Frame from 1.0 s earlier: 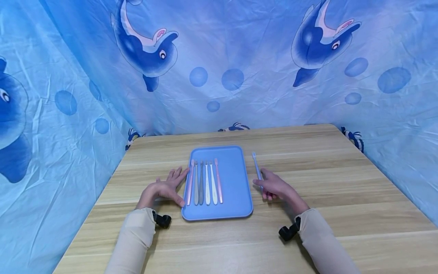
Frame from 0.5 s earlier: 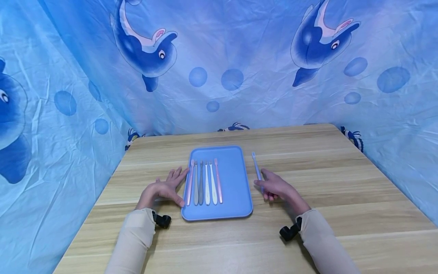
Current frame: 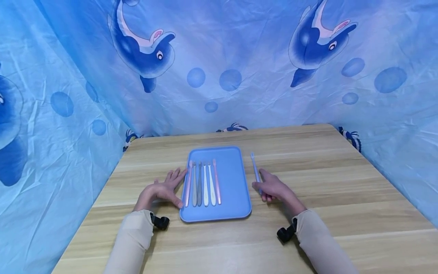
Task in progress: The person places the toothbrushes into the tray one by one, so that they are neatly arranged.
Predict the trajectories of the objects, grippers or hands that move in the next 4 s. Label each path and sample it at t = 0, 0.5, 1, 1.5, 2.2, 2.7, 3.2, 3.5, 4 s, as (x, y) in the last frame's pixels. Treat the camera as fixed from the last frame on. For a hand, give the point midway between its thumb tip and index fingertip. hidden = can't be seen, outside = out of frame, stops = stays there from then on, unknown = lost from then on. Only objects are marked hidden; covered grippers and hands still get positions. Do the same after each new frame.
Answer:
light blue toothbrush: (257, 173) (257, 173) (257, 172) (257, 171) (260, 166) (259, 163) (254, 161) (250, 161) (242, 163)
right hand: (253, 178) (252, 177) (252, 177) (253, 176) (255, 171) (255, 167) (249, 165) (245, 165) (236, 167)

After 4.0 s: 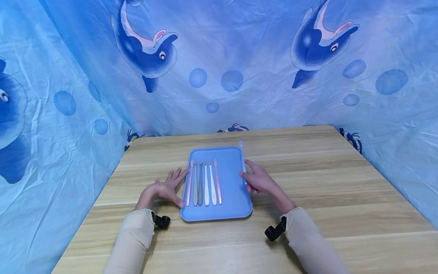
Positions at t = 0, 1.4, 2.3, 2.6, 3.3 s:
light blue toothbrush: (244, 163) (226, 175) (224, 181) stops
right hand: (238, 167) (222, 179) (219, 185) (220, 185) (222, 181)

